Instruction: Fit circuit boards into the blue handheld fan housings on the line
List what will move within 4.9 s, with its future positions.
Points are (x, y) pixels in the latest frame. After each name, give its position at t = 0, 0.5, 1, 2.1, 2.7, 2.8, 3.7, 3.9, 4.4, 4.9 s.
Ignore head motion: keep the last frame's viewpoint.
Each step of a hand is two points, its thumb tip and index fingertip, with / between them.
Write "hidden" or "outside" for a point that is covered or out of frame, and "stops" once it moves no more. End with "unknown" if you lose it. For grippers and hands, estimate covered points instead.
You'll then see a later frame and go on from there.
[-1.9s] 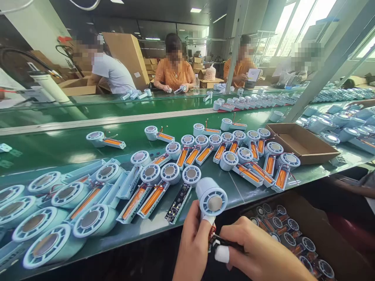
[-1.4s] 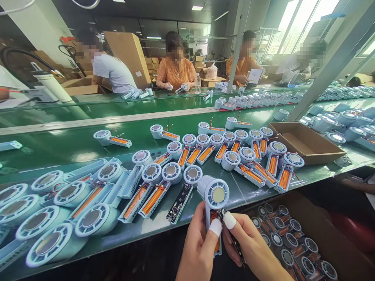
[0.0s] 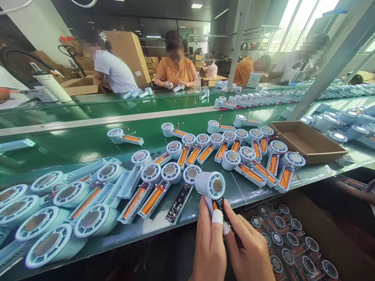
light blue handheld fan housing: (214, 199) (215, 198) (218, 198) (222, 195) (220, 190) (220, 189) (221, 178) stops
black circuit board: (225, 216) (222, 222) (225, 222) (229, 215) (226, 207) (227, 204) (226, 190) stops
left hand: (211, 211)/(203, 197) (210, 208)/(204, 193) (211, 209)/(208, 194) (222, 198)/(219, 194) (220, 194)/(221, 190) (221, 195)/(226, 193) (185, 208)/(187, 195) (184, 209)/(187, 196) (185, 208)/(187, 192) (188, 204)/(189, 190)
right hand: (228, 228)/(222, 202) (228, 243)/(219, 201) (232, 243)/(227, 203) (233, 235)/(226, 195) (230, 219)/(225, 191) (232, 212)/(226, 190) (225, 205)/(223, 185) (227, 202)/(222, 186) (223, 204)/(222, 182) (224, 199)/(221, 182)

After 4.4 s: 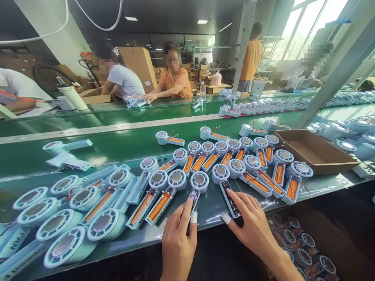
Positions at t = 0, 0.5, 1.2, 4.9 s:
left hand: (190, 217)/(192, 200) (193, 212)/(194, 198) (193, 212)/(194, 199) (199, 207)/(197, 198)
right hand: (229, 213)/(227, 191) (229, 208)/(226, 190) (230, 209)/(225, 191) (192, 132)/(195, 130)

